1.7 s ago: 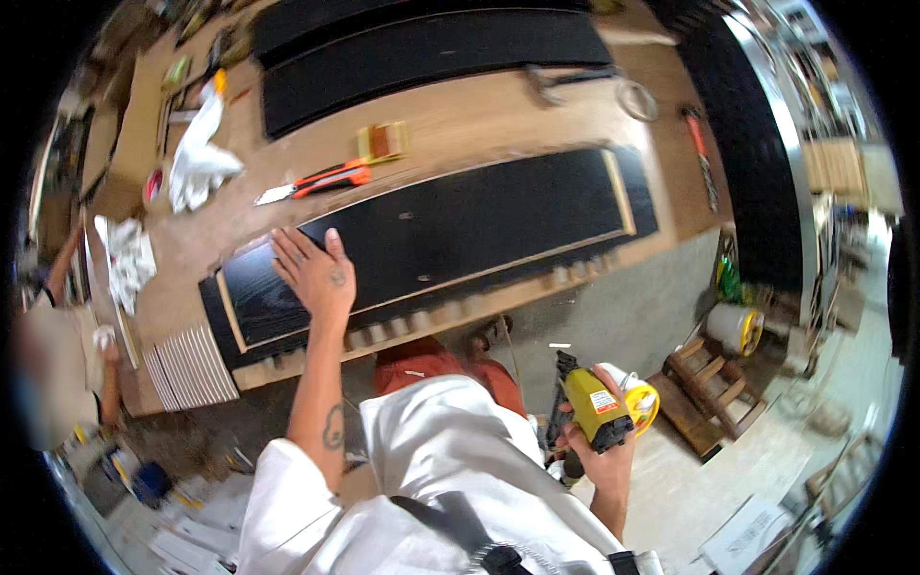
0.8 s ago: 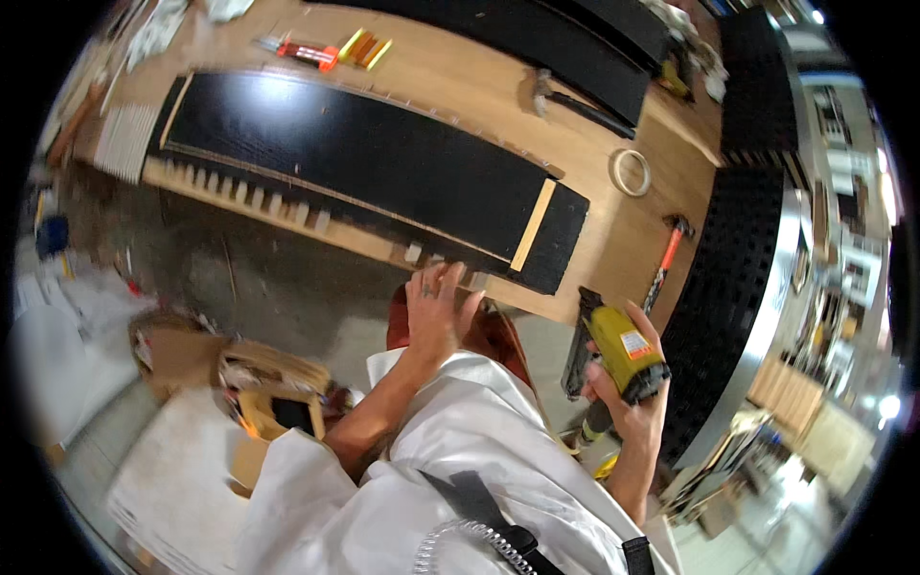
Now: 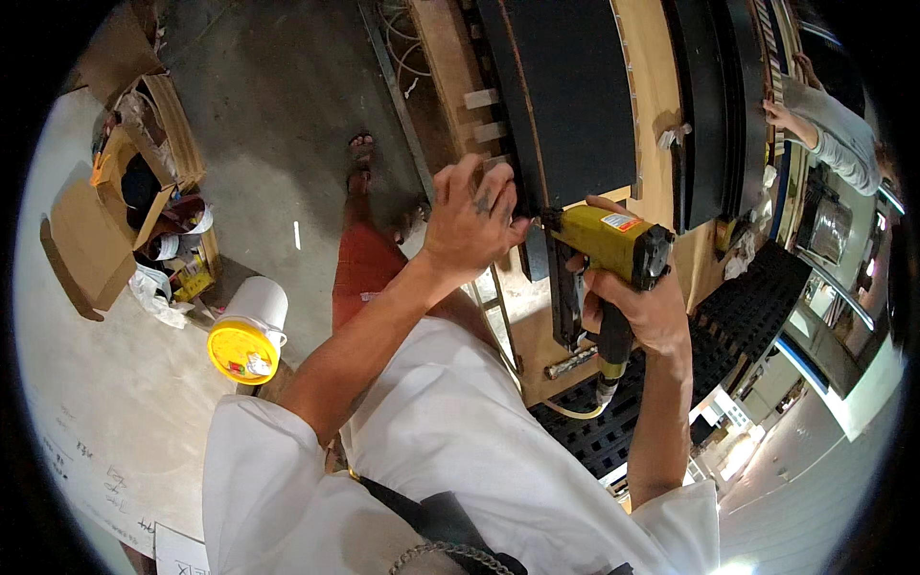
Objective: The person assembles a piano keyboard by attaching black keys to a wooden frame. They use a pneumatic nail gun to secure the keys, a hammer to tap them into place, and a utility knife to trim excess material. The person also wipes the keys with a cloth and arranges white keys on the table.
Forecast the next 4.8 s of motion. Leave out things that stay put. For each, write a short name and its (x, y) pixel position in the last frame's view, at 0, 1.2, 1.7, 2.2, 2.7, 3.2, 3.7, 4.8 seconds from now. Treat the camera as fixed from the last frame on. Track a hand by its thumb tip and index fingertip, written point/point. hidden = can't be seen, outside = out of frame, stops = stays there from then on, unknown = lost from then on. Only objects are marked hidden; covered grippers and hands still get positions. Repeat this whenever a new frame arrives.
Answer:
yellow pneumatic nail gun: (604, 259) (603, 223) (608, 187) (607, 155) (607, 124) (601, 94) (594, 54) outside
left hand: (519, 226)/(508, 189) (545, 218)/(459, 154) (544, 222)/(460, 153) (541, 227)/(461, 153) (542, 230)/(458, 158) (542, 231)/(461, 161) (545, 229)/(464, 162) (518, 98)/(414, 56)
right hand: (589, 274)/(588, 205) (587, 241)/(588, 171) (593, 206)/(591, 137) (592, 174)/(589, 105) (591, 144)/(583, 79) (588, 113)/(579, 52) (582, 68)/(573, 24) outside

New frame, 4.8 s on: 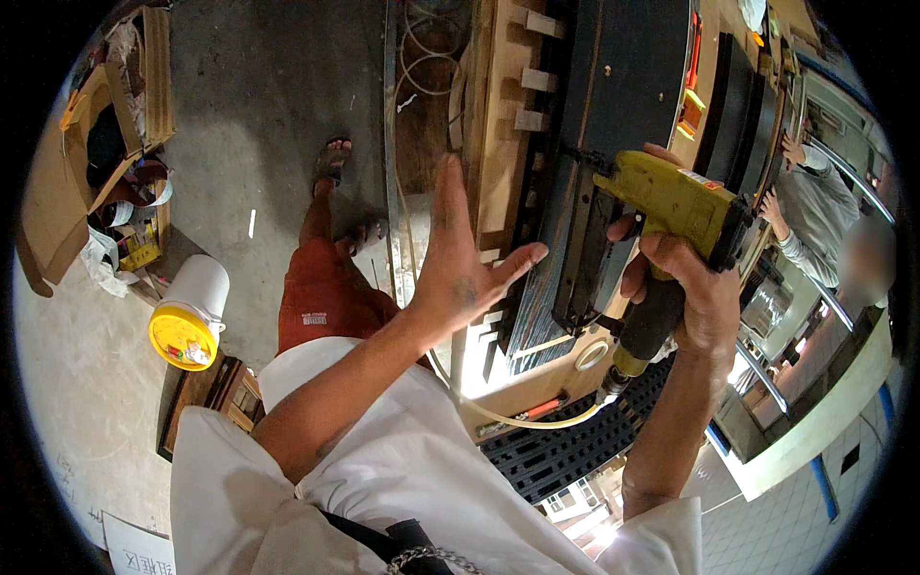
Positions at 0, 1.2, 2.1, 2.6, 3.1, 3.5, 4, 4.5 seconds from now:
yellow pneumatic nail gun: (658, 223) (675, 177) (710, 184) (693, 74) (690, 76) (689, 75) (692, 49) (698, 19)
left hand: (538, 260)/(453, 166) (540, 250)/(462, 154) (554, 111)/(437, 40) (583, 77)/outside unknown
right hand: (644, 243)/(646, 162) (661, 197)/(657, 122) (698, 189)/(691, 113) (681, 80)/(662, 36) (675, 98)/(660, 35) (679, 86)/(663, 41) (685, 65)/(666, 17) (687, 18)/outside

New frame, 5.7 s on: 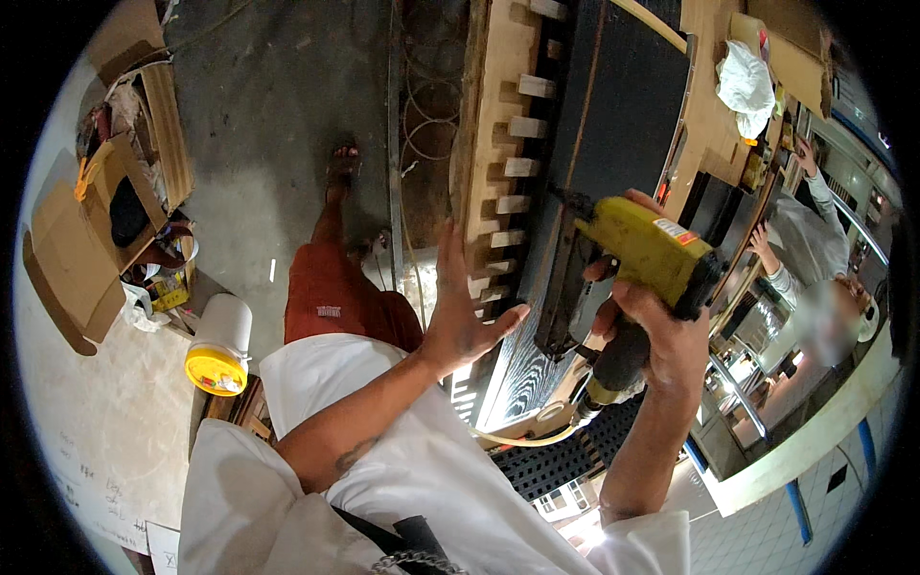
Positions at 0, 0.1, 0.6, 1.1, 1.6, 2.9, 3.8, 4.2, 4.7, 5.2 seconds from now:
yellow pneumatic nail gun: (637, 259) (648, 236) (658, 213) (675, 171) (689, 126) (706, 33) (525, 457) (511, 434) (499, 430) (499, 430)
orange-handled claw hammer: (509, 443) (509, 443) (509, 443) (509, 443) (509, 443) (509, 443) (509, 443) (509, 443) (502, 437) (569, 574)
left hand: (526, 313)/(454, 226) (527, 313)/(454, 228) (527, 314)/(455, 230) (525, 315)/(457, 231) (524, 315)/(457, 232) (522, 317)/(453, 232) outside (562, 51)/outside (490, 360)/(529, 341) (567, 188)/(613, 174)
right hand: (614, 286)/(631, 204) (623, 265)/(638, 183) (636, 231)/(648, 158) (655, 195)/(657, 126) (675, 156)/(663, 90) (700, 46)/(675, 35) (512, 448)/(543, 441) (498, 425)/(519, 435) (494, 430)/(491, 433) (577, 566)/(574, 546)

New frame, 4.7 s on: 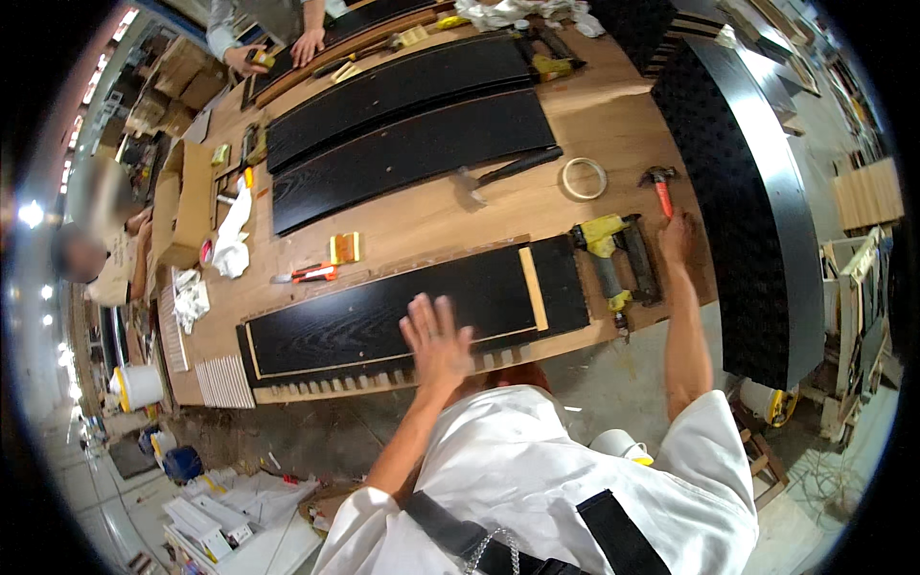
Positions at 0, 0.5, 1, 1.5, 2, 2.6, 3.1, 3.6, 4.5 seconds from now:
orange-handled claw hammer: (666, 206) (695, 305) (205, 337) (210, 350) (257, 410) (385, 372) (380, 422) (418, 407) hidden
black panel with slats: (395, 316) (395, 316) (395, 316) (395, 316) (395, 316) (395, 316) (380, 318) (362, 298) (360, 272)
left hand: (462, 330)/(435, 302) (325, 344)/(306, 324) (299, 347)/(282, 328) (288, 348)/(272, 329) (295, 342)/(277, 324) (372, 370)/(352, 323) (383, 378)/(391, 338) (324, 341)/(335, 296) (220, 299)/(240, 295)
right hand: (664, 213)/(673, 213) (715, 219)/(629, 241) (220, 283)/(250, 310) (229, 322)/(246, 345) (273, 374)/(295, 383) (399, 370)/(391, 365) (398, 409)/(379, 385) (442, 404)/(429, 377) (518, 233)/(527, 213)

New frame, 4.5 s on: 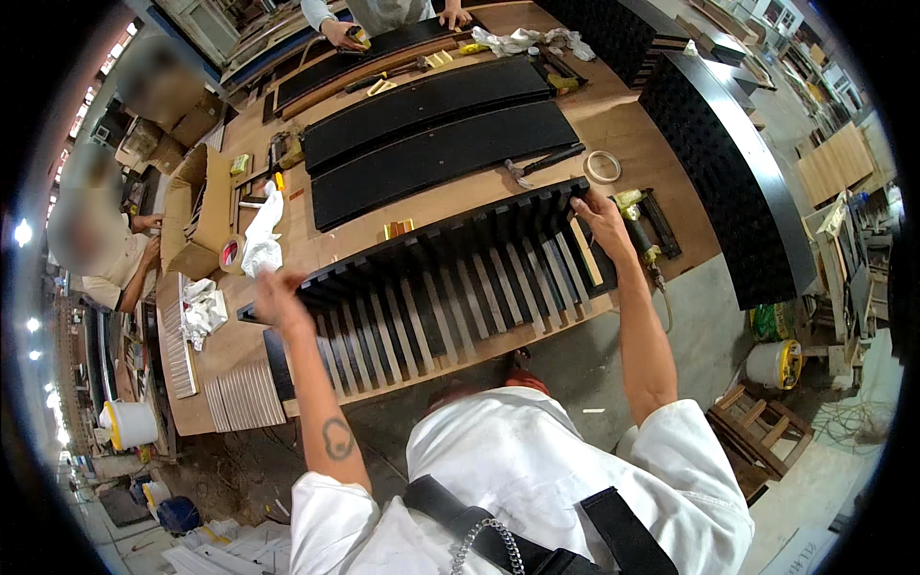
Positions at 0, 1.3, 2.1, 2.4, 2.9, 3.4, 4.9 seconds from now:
black panel with slats: (424, 247) (419, 319) stops
orange and black utility knife: (355, 266) (355, 266) (351, 264) (392, 242) (617, 366) (574, 337) (572, 322)
white wiping cloth: (262, 237) (262, 237) (268, 238) (269, 235) (570, 275) (566, 284) (564, 288)
left hand: (268, 272)/(288, 272) (286, 347)/(281, 353) (266, 276)/(253, 271) (262, 239)/(262, 238) (513, 333)/(527, 313) (521, 287)/(525, 265) (512, 266)/(513, 241)
right hand: (572, 201)/(572, 189) (568, 239)/(579, 233) (367, 265)/(366, 252) (398, 267)/(408, 250) (603, 374)/(615, 359) (564, 354)/(576, 333) (571, 351)/(581, 327)

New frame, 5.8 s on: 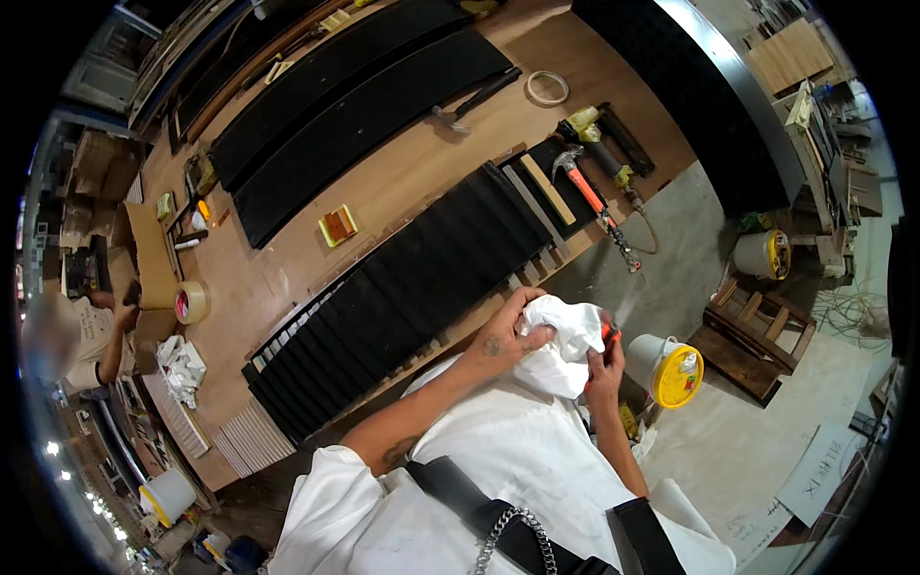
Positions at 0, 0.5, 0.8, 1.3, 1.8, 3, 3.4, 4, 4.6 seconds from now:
black panel with slats: (402, 295) (402, 295) (402, 295) (402, 295) (402, 295) (402, 295) (402, 295) (402, 295) (397, 320)
orange and black utility knife: (607, 333) (574, 292) (567, 288) (559, 274) (569, 283) (564, 273) (503, 317) (332, 301) (261, 279)
white wiping cloth: (558, 345) (448, 305) (457, 307) (459, 306) (460, 308) (459, 307) (427, 283) (213, 310) (222, 303)
left hand: (553, 335)/(549, 299) (438, 295)/(436, 272) (450, 298)/(448, 258) (451, 300)/(450, 263) (451, 301)/(452, 267) (451, 298)/(450, 263) (400, 268)/(408, 255) (209, 316)/(201, 312) (290, 405)/(282, 406)
right hand: (586, 348)/(596, 326) (569, 302)/(579, 278) (566, 302)/(576, 274) (561, 289)/(572, 264) (567, 294)/(578, 272) (566, 288)/(575, 264) (511, 316)/(500, 334) (330, 316)/(335, 301) (397, 265)/(396, 236)

